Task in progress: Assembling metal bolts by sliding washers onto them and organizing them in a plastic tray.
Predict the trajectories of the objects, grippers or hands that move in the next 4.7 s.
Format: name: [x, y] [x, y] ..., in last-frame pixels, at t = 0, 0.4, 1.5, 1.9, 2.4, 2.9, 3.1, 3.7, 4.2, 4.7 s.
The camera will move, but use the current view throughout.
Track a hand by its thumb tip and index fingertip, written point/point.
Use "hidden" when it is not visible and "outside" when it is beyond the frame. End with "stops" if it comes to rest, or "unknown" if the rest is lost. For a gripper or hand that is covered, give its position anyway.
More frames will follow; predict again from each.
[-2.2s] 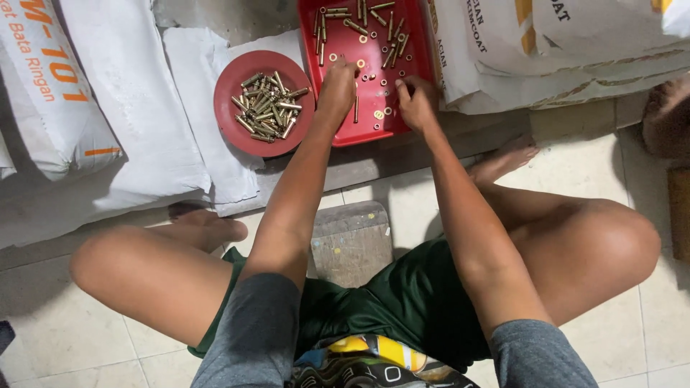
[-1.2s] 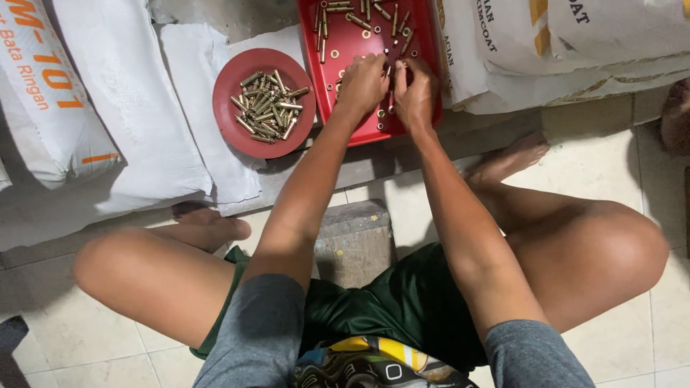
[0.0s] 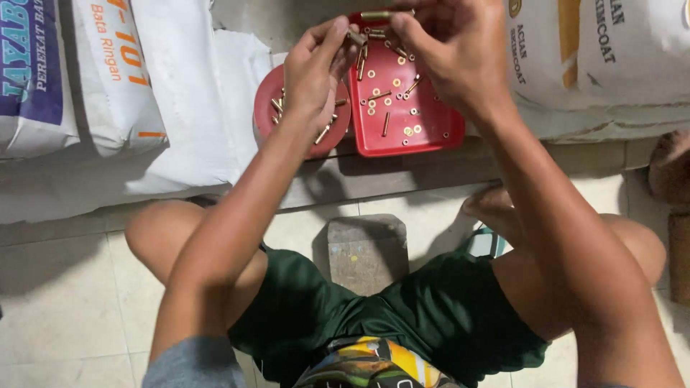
brass anchor sleeve: [355, 38] [341, 57] [337, 51] [339, 40] [352, 57] [350, 74] [347, 67] [334, 62] stops
threaded metal bolt: [383, 15] [371, 67] [378, 46] [352, 73] [352, 62] [354, 76] [355, 65] [342, 60] [348, 60] [347, 62]
flat brass washer: hidden hidden hidden hidden hidden hidden hidden hidden [411, 110] [416, 76]
left hand: [338, 32]/[343, 28] [317, 50]/[322, 53] [352, 65]/[313, 29] [349, 62]/[326, 27] [320, 56]/[362, 75] [330, 75]/[354, 75] [321, 74]/[331, 71] [309, 67]/[324, 70] [316, 67]/[330, 73] [317, 68]/[330, 72]
right hand: [399, 27]/[399, 20] [386, 72]/[386, 49] [401, 56]/[399, 31] [359, 91]/[352, 84] [356, 75]/[357, 63] [350, 84]/[347, 70] [349, 98]/[346, 63] [412, 128]/[418, 119] [412, 128]/[414, 118] [417, 81]/[417, 70]

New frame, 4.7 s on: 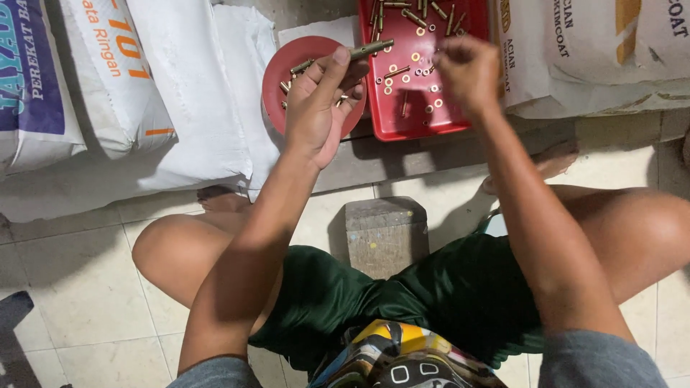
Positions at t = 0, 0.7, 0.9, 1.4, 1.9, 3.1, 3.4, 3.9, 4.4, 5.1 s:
brass anchor sleeve: [361, 52] [386, 49] [379, 48] [361, 44] [346, 43] [369, 49] [384, 56] [384, 59] [387, 58] [389, 55]
threaded metal bolt: [371, 48] [393, 47] [387, 46] [368, 41] [353, 39] [379, 46] [394, 54] stops
flat brass washer: [437, 57] [410, 41] [403, 38] [376, 35] [360, 34] [389, 43] [401, 53] [403, 55] [406, 55] [409, 51]
silver hex nut: hidden hidden hidden hidden hidden [431, 4] [420, 51] stops
left hand: [338, 56]/[351, 60] [358, 58]/[371, 54] [354, 57]/[368, 54] [340, 54]/[357, 50] [321, 58]/[339, 52] [344, 63]/[359, 52] [356, 67]/[372, 59] [356, 68]/[371, 58] [360, 69]/[373, 59] [362, 68]/[375, 58]
right hand: [437, 62]/[437, 51] [422, 40]/[422, 30] [416, 38]/[415, 27] [380, 50]/[382, 29] [392, 69]/[394, 67] [439, 20]/[440, 8] [425, 60]/[432, 41] [421, 61]/[425, 43] [424, 64]/[432, 56] [421, 62]/[421, 41]

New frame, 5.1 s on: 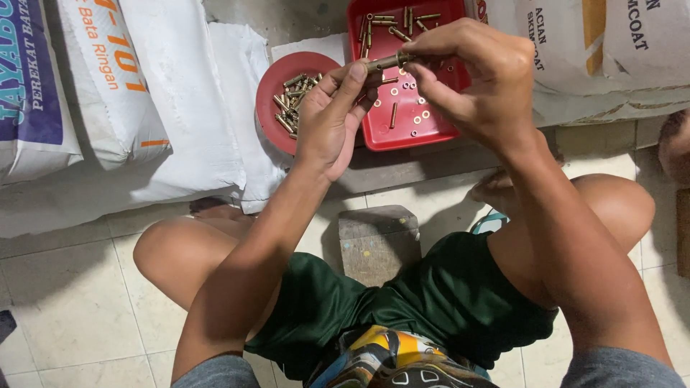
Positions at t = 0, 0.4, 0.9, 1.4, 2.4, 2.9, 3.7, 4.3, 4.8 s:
brass anchor sleeve: [382, 64] [383, 64] [383, 65] [379, 63] [378, 66] [376, 94] [366, 59] [365, 60] [373, 61]
threaded metal bolt: [389, 61] [390, 63] [389, 64] [387, 61] [385, 65] [383, 93] [375, 59] [375, 59] [381, 60]
flat brass washer: [400, 59] [401, 61] [400, 63] [398, 58] [398, 64] [392, 93] [384, 59] [385, 57] [395, 58]
left hand: [356, 76]/[368, 66] [356, 77]/[367, 68] [355, 77]/[365, 68] [352, 76]/[364, 66] [354, 74]/[367, 67] [359, 96]/[364, 91] [339, 68]/[348, 55] [336, 73]/[343, 54] [346, 74]/[347, 55]
right hand: [412, 70]/[412, 50] [415, 67]/[404, 54] [405, 61]/[411, 53] [412, 67]/[403, 41] [403, 69]/[403, 62] [438, 112]/[439, 98] [423, 11]/[430, 15] [398, 68]/[402, 29] [405, 61]/[411, 44]

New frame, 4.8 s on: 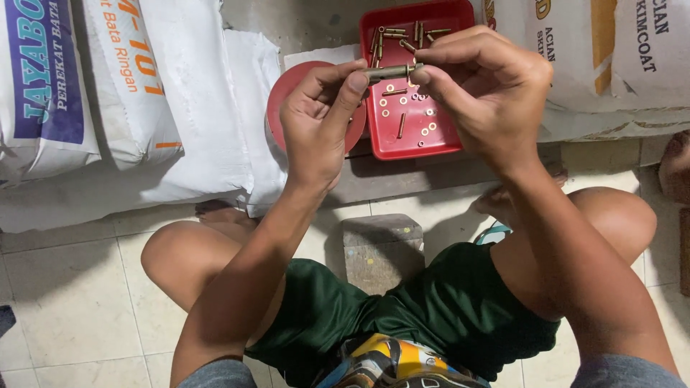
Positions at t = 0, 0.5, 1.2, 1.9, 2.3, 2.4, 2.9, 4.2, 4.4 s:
brass anchor sleeve: [386, 73] [391, 72] [395, 79] [391, 76] [372, 68] [362, 66] [343, 65] [329, 60] [329, 58]
threaded metal bolt: [394, 72] [398, 71] [400, 79] [396, 76] [377, 68] [368, 65] [347, 64] [334, 58] [334, 55]
flat brass washer: [408, 71] [410, 68] [415, 78] [411, 77] [384, 76] [372, 75] [343, 79] [332, 75] [331, 73]
silver hex nut: [418, 69] [422, 66] [422, 78] [418, 76] [389, 75] [377, 74] [348, 77] [339, 73] [338, 69]
left hand: [359, 85]/[361, 67] [362, 85]/[365, 66] [366, 87]/[370, 70] [362, 88]/[366, 71] [333, 87]/[339, 69] [323, 89]/[329, 70] [304, 96]/[308, 77] [296, 94]/[302, 79] [299, 95]/[299, 79]
right hand: [417, 75]/[424, 59] [420, 77]/[430, 62] [423, 80]/[429, 80] [426, 87]/[420, 76] [403, 59]/[394, 72] [390, 81]/[376, 58] [353, 88]/[351, 83] [343, 82]/[337, 65] [340, 76]/[341, 69]

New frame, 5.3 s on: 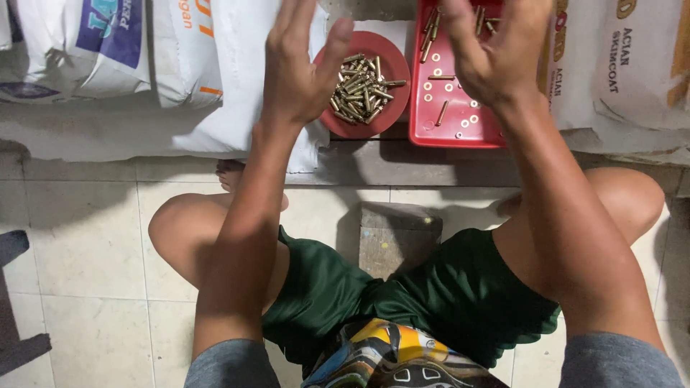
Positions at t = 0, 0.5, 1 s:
left hand: [350, 28]/outside [421, 116]/[417, 114] [415, 88]/[424, 72]
right hand: [440, 4]/outside [457, 106]/[455, 98] [458, 93]/[454, 85]

